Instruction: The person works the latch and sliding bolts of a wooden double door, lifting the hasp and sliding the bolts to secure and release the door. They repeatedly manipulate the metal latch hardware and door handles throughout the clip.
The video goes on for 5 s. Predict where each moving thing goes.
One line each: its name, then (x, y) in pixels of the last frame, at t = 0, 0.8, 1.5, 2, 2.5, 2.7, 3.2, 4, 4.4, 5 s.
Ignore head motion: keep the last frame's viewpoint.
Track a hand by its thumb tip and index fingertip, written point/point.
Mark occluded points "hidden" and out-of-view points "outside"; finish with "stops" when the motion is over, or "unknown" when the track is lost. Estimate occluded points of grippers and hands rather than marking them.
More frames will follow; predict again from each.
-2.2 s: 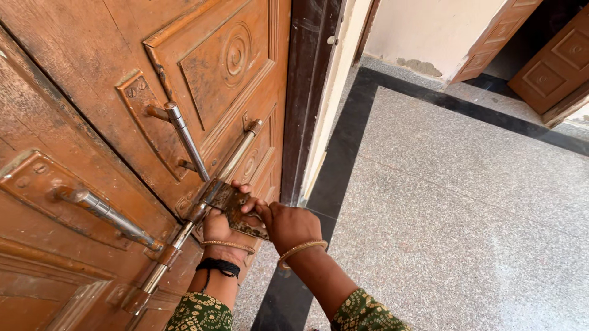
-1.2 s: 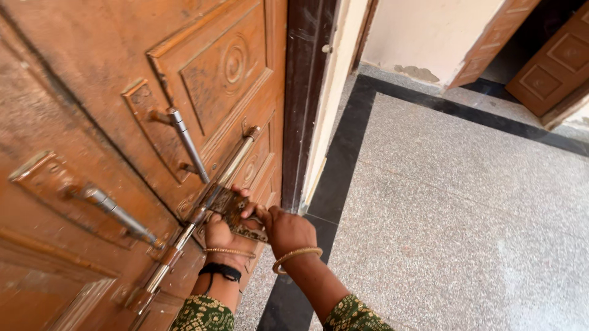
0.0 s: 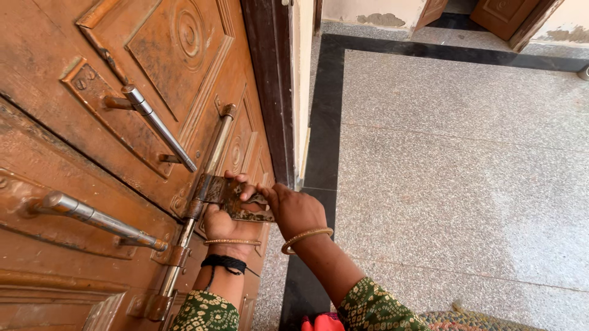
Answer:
steel sliding bolt with worn hasp: (215, 190) (216, 190) (212, 190) (209, 190) (216, 199) (215, 197) (211, 199) (210, 208) (193, 197) (193, 197)
left hand: (222, 185)/(231, 175) (220, 184)/(232, 174) (220, 187)/(231, 174) (219, 191)/(232, 176) (226, 242)/(245, 235) (237, 238)/(249, 238) (233, 244)/(250, 247) (221, 248)/(225, 239) (232, 243)/(229, 235) (257, 218)/(240, 202)
right hand: (276, 202)/(268, 193) (269, 196)/(276, 198) (259, 213)/(268, 196) (252, 224)/(274, 206) (252, 234)/(265, 214) (248, 232)/(260, 211) (234, 236)/(244, 212) (236, 245)/(233, 220) (263, 237)/(256, 218) (277, 226)/(256, 209)

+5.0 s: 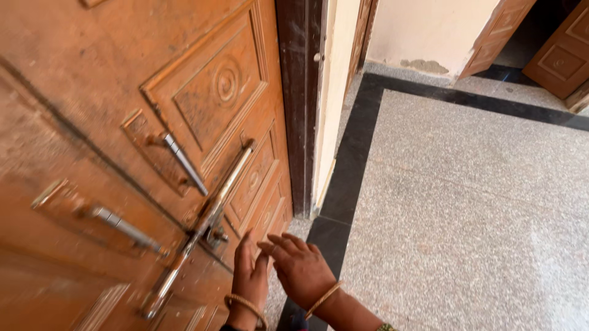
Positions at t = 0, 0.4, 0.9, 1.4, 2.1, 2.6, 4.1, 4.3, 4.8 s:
left hand: (263, 249)/(251, 231) (293, 202)/(280, 179) (373, 103)/(367, 82) (375, 84)/(367, 65) (373, 46)/(368, 26) (370, 43)/(368, 23) (333, 93)/(312, 93) (333, 102)/(310, 95) (320, 95)/(307, 96)
right hand: (277, 263)/(262, 242) (318, 203)/(300, 183) (374, 107)/(368, 90) (392, 91)/(383, 79) (382, 39)/(374, 26) (377, 49)/(372, 30) (333, 71)/(323, 62) (327, 77)/(323, 69) (315, 83)/(316, 69)

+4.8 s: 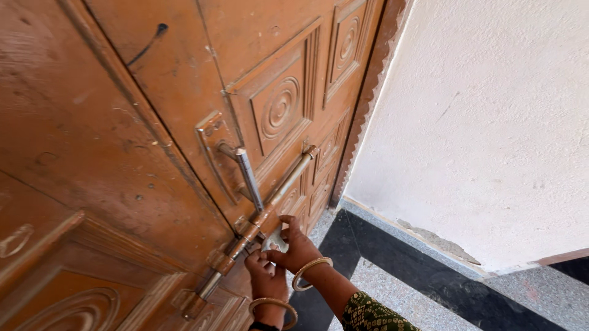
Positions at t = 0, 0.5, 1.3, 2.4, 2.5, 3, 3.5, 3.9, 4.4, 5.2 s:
sliding bolt with brown painted hasp: (261, 225) (251, 247) (263, 249) (303, 229) (303, 233) (306, 242) (305, 241) (312, 254) (303, 249) (311, 252)
left hand: (281, 257)/(263, 250) (267, 277)/(274, 276) (287, 272)/(303, 269) (328, 228)/(338, 218) (329, 230)/(340, 222) (333, 244)/(337, 233) (333, 236)/(346, 227) (340, 253)/(344, 245) (328, 245)/(341, 243) (332, 249)/(339, 245)
right hand: (265, 256)/(283, 219) (283, 287)/(293, 254) (292, 293)/(307, 247) (330, 264)/(339, 247) (327, 266)/(335, 241) (328, 274)/(339, 238) (340, 281)/(348, 248) (327, 285)/(344, 251) (330, 292)/(342, 255) (325, 293)/(339, 249)

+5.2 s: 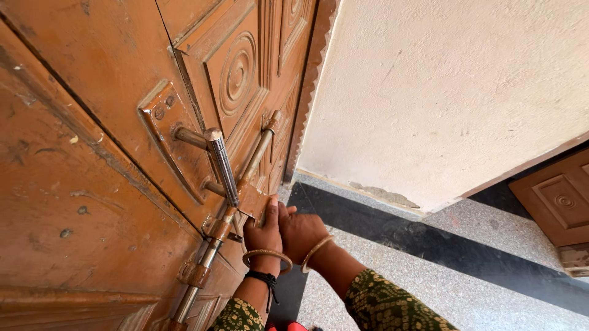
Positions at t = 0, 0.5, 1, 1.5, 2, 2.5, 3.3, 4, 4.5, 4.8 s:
sliding bolt with brown painted hasp: (248, 198) (246, 193) (249, 190) (242, 196) (242, 198) (236, 196) (238, 199) (239, 191) (231, 195) (233, 198)
left hand: (272, 197)/(280, 192) (270, 185)/(282, 181) (271, 190)/(275, 185) (264, 187)/(276, 183) (264, 200)/(263, 197) (258, 189)/(272, 182) (263, 200)/(267, 194) (263, 191)/(266, 183) (257, 189)/(266, 187) (257, 192)/(267, 190)
right hand: (273, 240)/(281, 197) (281, 236)/(288, 197) (270, 235)/(283, 199) (280, 226)/(283, 193) (269, 234)/(272, 195) (273, 233)/(277, 195) (264, 244)/(272, 199) (265, 233)/(272, 188) (266, 238)/(271, 196) (262, 240)/(274, 202)

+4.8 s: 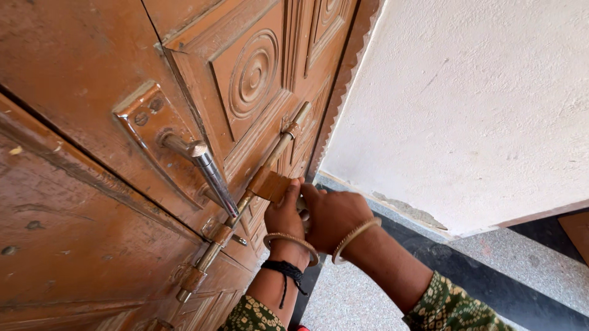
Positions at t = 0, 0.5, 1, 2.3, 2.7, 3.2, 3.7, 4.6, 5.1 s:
sliding bolt with brown painted hasp: (268, 185) (262, 187) (263, 179) (238, 184) (241, 181) (236, 185) (235, 182) (224, 185) (233, 181)
left hand: (293, 181)/(302, 179) (289, 191)/(290, 195) (290, 178)/(303, 175) (259, 185)/(278, 181) (262, 187)/(272, 185) (255, 180)/(277, 174) (258, 182)/(270, 176) (252, 183)/(267, 177) (257, 185)/(267, 184)
right hand: (295, 232)/(310, 193) (281, 240)/(295, 192) (299, 229)/(310, 194) (272, 233)/(291, 200) (266, 231)/(279, 186) (277, 231)/(285, 176) (268, 227)/(277, 181) (266, 232)/(278, 194) (265, 233)/(279, 184)

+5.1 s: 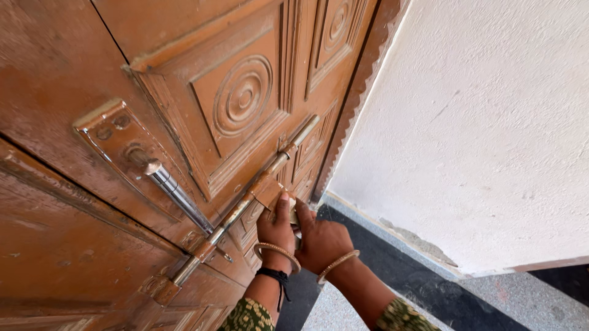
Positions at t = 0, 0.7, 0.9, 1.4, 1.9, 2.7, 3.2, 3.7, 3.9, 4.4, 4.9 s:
sliding bolt with brown painted hasp: (265, 189) (262, 161) (273, 164) (274, 180) (251, 210) (289, 187) (334, 189) (346, 205) stops
left hand: (282, 197)/(291, 198) (283, 192)/(299, 191) (289, 193)/(296, 190) (288, 189)/(306, 191) (283, 195)/(299, 192) (273, 222)/(275, 214) (289, 223)/(290, 206) (305, 221)/(293, 199) (321, 239)/(307, 207) (332, 293)/(317, 243) (319, 292)/(298, 249)
right hand: (286, 243)/(302, 199) (294, 233)/(309, 201) (288, 234)/(304, 197) (297, 245)/(316, 216) (290, 245)/(304, 211) (314, 270)/(319, 226) (352, 291)/(354, 258) (367, 295)/(372, 258) (358, 290)/(365, 250) (360, 278)/(355, 245) (334, 281)/(337, 248)

